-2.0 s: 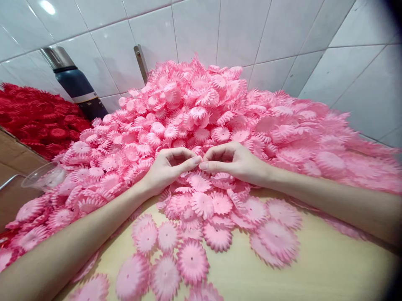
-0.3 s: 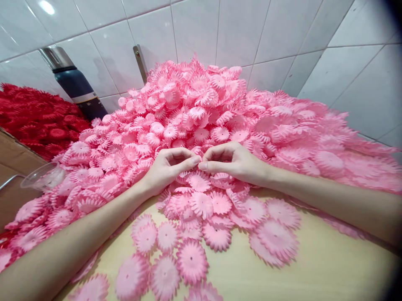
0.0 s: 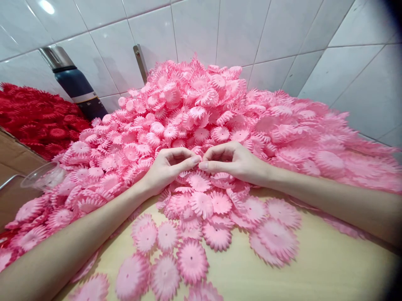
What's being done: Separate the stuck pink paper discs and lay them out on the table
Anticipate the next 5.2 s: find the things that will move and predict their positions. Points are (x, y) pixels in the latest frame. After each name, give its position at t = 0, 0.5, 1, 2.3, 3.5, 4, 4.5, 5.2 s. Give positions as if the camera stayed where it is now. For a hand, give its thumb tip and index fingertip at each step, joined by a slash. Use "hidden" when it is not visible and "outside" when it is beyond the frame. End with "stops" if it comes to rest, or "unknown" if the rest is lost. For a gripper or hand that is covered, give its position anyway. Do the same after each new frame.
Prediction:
right hand: (200, 172)/(205, 172) (201, 165)/(202, 169) (203, 162)/(203, 170) (201, 162)/(203, 170) (201, 170)/(204, 172) stops

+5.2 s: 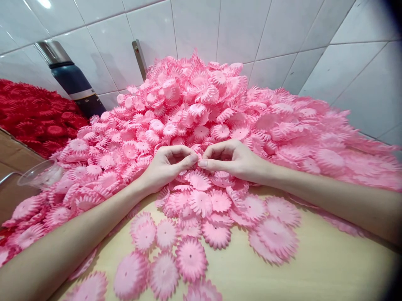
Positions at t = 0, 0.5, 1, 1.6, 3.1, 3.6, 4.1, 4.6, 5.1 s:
left hand: (201, 160)/(199, 163) (201, 160)/(200, 164) (200, 159)/(199, 164) (200, 159)/(199, 164) (198, 157)/(198, 161) (199, 162)/(200, 156) (198, 159)/(197, 156) (191, 147)/(188, 151) (181, 149)/(179, 146)
right hand: (198, 170)/(205, 171) (199, 170)/(205, 172) (199, 171)/(205, 172) (199, 171)/(205, 172) (198, 166)/(201, 168) (199, 168)/(200, 168) (200, 171)/(199, 169) (202, 158)/(210, 162) (203, 155)/(209, 162)

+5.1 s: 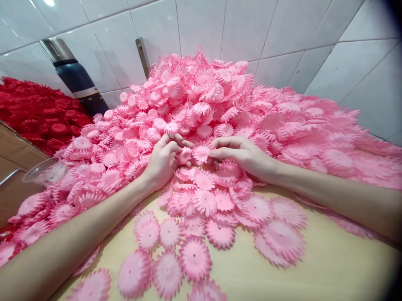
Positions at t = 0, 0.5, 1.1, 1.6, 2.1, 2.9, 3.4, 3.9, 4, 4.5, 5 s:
small stack of pink paper discs: (201, 154) (203, 152) (206, 155) (205, 158) (194, 142) (202, 151) (208, 151) (206, 151) (206, 152) (210, 153) (207, 155)
left hand: (185, 148)/(183, 145) (203, 156)/(199, 156) (206, 160)/(204, 155) (194, 142)/(191, 151) (196, 144)/(190, 146) (201, 156)/(203, 147) (202, 153)/(203, 148) (203, 157)/(203, 153) (203, 157)/(203, 153) (208, 166)/(206, 159) (204, 162)/(202, 156)
right hand: (207, 155)/(214, 162) (203, 165)/(206, 164) (203, 156)/(222, 165) (205, 159)/(231, 167) (207, 158)/(234, 165) (204, 154)/(202, 157) (204, 161)/(207, 162) (203, 163)/(213, 165) (203, 163)/(211, 165) (201, 161)/(215, 166) (202, 160)/(217, 167)

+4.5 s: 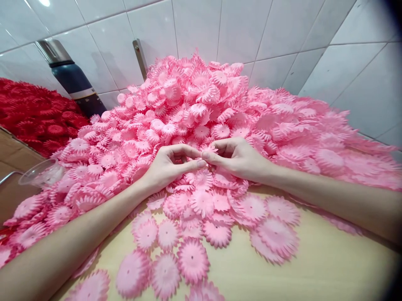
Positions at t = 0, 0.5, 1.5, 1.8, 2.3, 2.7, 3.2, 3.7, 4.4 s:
small stack of pink paper discs: (207, 153) (203, 155) (206, 158) (192, 143) (205, 152) (203, 153) (206, 155) (201, 155) (203, 158)
left hand: (204, 166)/(202, 159) (201, 162)/(198, 157) (202, 159)/(197, 161) (195, 148)/(188, 151) (202, 160)/(197, 158) (201, 157)/(194, 155) (205, 166)/(202, 159) (202, 163)/(198, 156) (205, 167)/(204, 159)
right hand: (198, 161)/(211, 166) (198, 161)/(214, 167) (199, 167)/(229, 170) (200, 163)/(231, 160) (201, 155)/(209, 163) (199, 160)/(212, 165) (200, 158)/(215, 168) (199, 163)/(206, 166) (199, 163)/(219, 172)

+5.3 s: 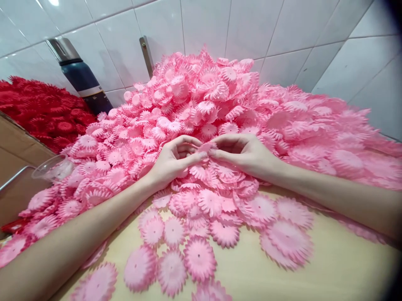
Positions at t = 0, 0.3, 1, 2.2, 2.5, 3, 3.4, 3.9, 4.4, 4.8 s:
left hand: (209, 158)/(203, 150) (208, 156)/(204, 151) (208, 154)/(203, 150) (202, 149)/(196, 145) (206, 152)/(192, 154) (205, 150)/(202, 146) (205, 155)/(193, 154) (203, 151)/(200, 145) (205, 149)/(202, 136) (206, 153)/(206, 145)
right hand: (207, 159)/(204, 155) (207, 161)/(212, 164) (207, 158)/(210, 147) (212, 138)/(210, 146) (206, 153)/(217, 148) (211, 148)/(213, 146) (207, 152)/(213, 146) (209, 146)/(213, 152) (208, 159)/(211, 152) (206, 167)/(204, 155)

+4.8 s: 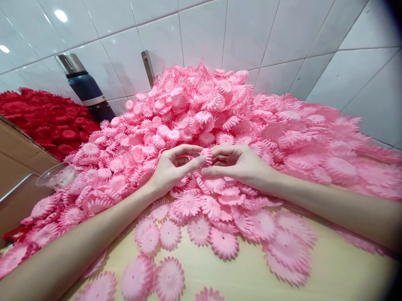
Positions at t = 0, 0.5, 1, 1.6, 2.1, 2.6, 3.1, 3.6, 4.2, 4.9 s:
left hand: (205, 160)/(205, 152) (203, 156)/(196, 151) (209, 167)/(206, 149) (207, 163)/(210, 160) (206, 162)/(207, 155) (206, 168)/(207, 153) (207, 162)/(202, 163) (202, 154)/(201, 160) (206, 161)/(198, 160) (199, 157)/(197, 151)
right hand: (205, 175)/(203, 162) (205, 165)/(204, 155) (206, 155)/(205, 167) (208, 152)/(208, 172) (205, 157)/(209, 163) (206, 164)/(206, 165) (207, 157)/(210, 165) (210, 152)/(214, 162) (204, 170)/(203, 170) (204, 163)/(207, 169)

